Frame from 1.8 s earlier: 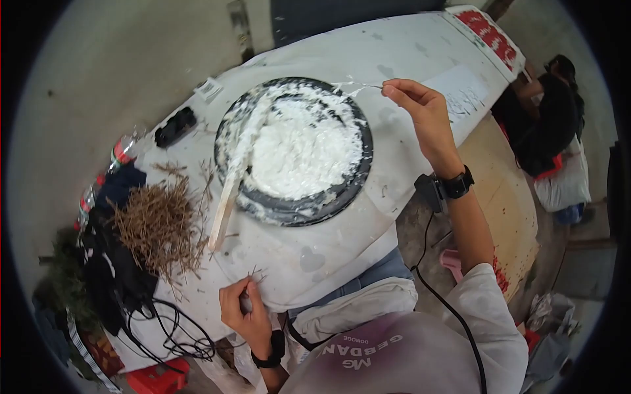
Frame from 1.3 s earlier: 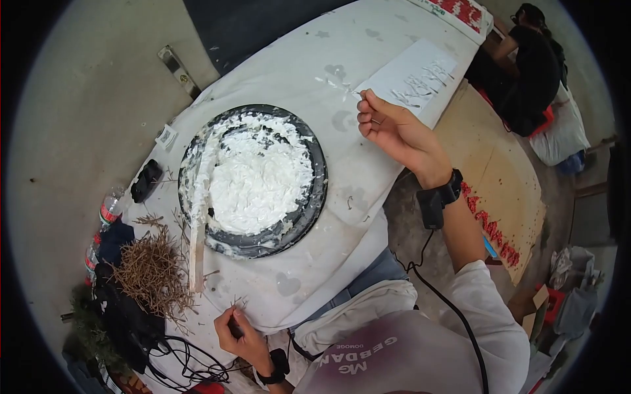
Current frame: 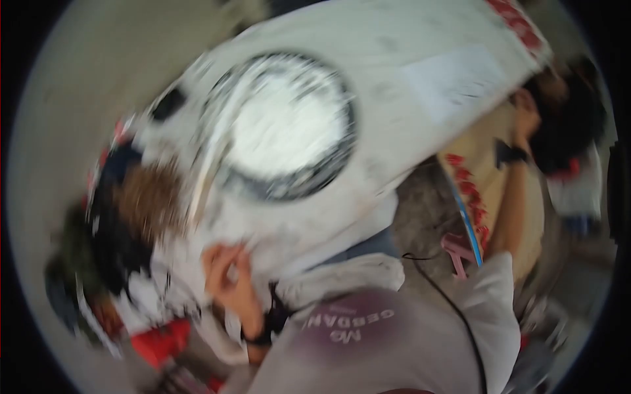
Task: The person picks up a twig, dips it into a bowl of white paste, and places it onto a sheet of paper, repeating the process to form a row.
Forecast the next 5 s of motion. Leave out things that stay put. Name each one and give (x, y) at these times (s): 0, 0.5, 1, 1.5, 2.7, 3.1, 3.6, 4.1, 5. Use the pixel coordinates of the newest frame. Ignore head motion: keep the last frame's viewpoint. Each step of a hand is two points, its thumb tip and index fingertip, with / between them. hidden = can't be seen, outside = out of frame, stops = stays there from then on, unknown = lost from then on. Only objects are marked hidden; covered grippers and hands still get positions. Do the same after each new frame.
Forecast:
small forked twig: (246, 243) (268, 216) (272, 217) (278, 168) (245, 149) (252, 135) (252, 143) (250, 152) (290, 138)
left hand: (244, 253)/(238, 248) (268, 225)/(269, 215) (268, 230)/(265, 224) (264, 234)/(262, 226) (262, 245)/(255, 255) stops
right hand: (517, 90)/(520, 85) (310, 243)/(298, 216) (294, 243)/(288, 229) (309, 193)/(310, 181) (280, 158)/(263, 149) (289, 133)/(280, 129) (286, 150)/(273, 146) (278, 155)/(265, 152) (322, 131)/(326, 125)

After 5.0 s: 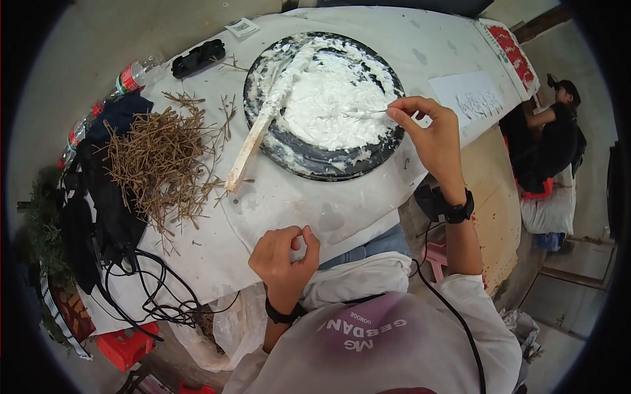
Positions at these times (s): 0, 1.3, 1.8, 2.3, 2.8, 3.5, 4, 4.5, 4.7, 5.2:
small forked twig: (357, 114) (390, 99) (390, 124) (381, 121) (388, 73) (345, 47) (302, 47) (298, 74) (307, 70) (284, 75)
right hand: (394, 112)/(396, 108) (418, 106)/(419, 97) (417, 130)/(418, 129) (411, 125)/(412, 116) (416, 80)/(415, 74) (366, 42)/(362, 40) (328, 44)/(325, 32) (328, 81)/(321, 73) (338, 73)/(332, 63) (301, 66)/(297, 62)

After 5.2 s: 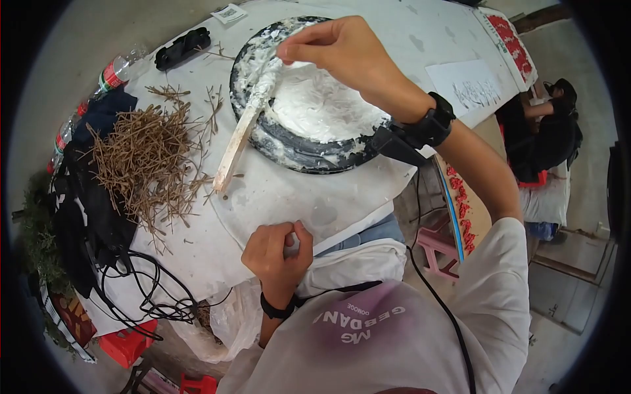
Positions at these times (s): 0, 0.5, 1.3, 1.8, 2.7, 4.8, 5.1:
small forked twig: (271, 65) (294, 80) (314, 32) (308, 23) (311, 45) (359, 41) (357, 42)
right hand: (290, 55)/(286, 50) (324, 73)/(324, 67) (339, 19)/(335, 14) (337, 7)/(336, 7) (337, 41)/(334, 37) (384, 29)/(382, 25) (377, 33)/(375, 25)

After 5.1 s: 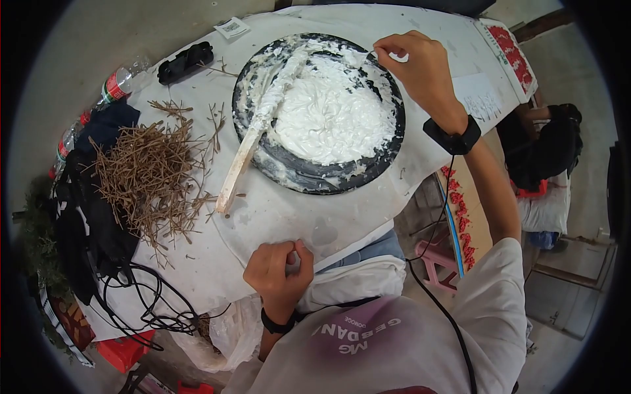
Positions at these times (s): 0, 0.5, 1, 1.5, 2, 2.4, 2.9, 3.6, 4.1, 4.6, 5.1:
small forked twig: (359, 61) (359, 63) (295, 97) (264, 112) (261, 118) (269, 118) (281, 85) (312, 104) (265, 118) (268, 130) (282, 130)
left hand: (293, 242)/(293, 249) (294, 242)/(292, 248) (280, 243)/(272, 252) (277, 241)/(262, 244) (279, 242)/(263, 244) unknown
right hand: (379, 52)/(377, 44) (383, 54)/(379, 45) (323, 77)/(312, 65) (268, 99)/(257, 90) (256, 108)/(247, 99) (269, 104)/(258, 98) (298, 67)/(294, 59) (357, 92)/(350, 84) (274, 105)/(269, 95) (270, 121)/(259, 111) (306, 121)/(301, 114)

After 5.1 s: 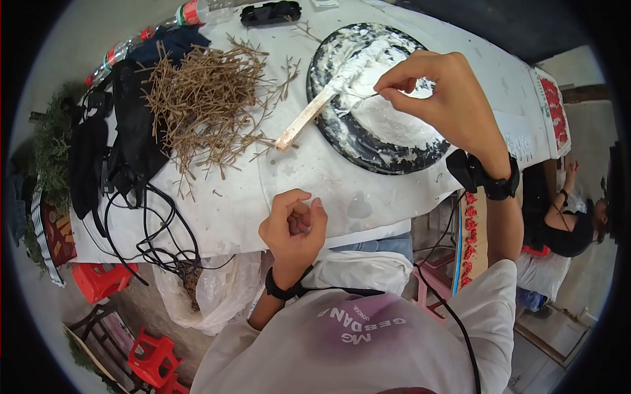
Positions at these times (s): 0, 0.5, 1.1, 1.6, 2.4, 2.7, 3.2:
small forked twig: (355, 98) (456, 102) (533, 150) (528, 147) (540, 156) (540, 156) hidden
left hand: (316, 200)/(305, 197) (311, 198)/(302, 195) (300, 193)/(296, 192) (303, 193)/(307, 196) (260, 193)/(257, 191) (161, 193)/(134, 191) (180, 209)/(167, 214)
right hand: (391, 92)/(387, 85) (494, 121)/(485, 113) (542, 164)/(541, 160) (536, 160)/(537, 159) (550, 177)/(551, 171) (474, 229)/(471, 220) (491, 205)/(493, 201)

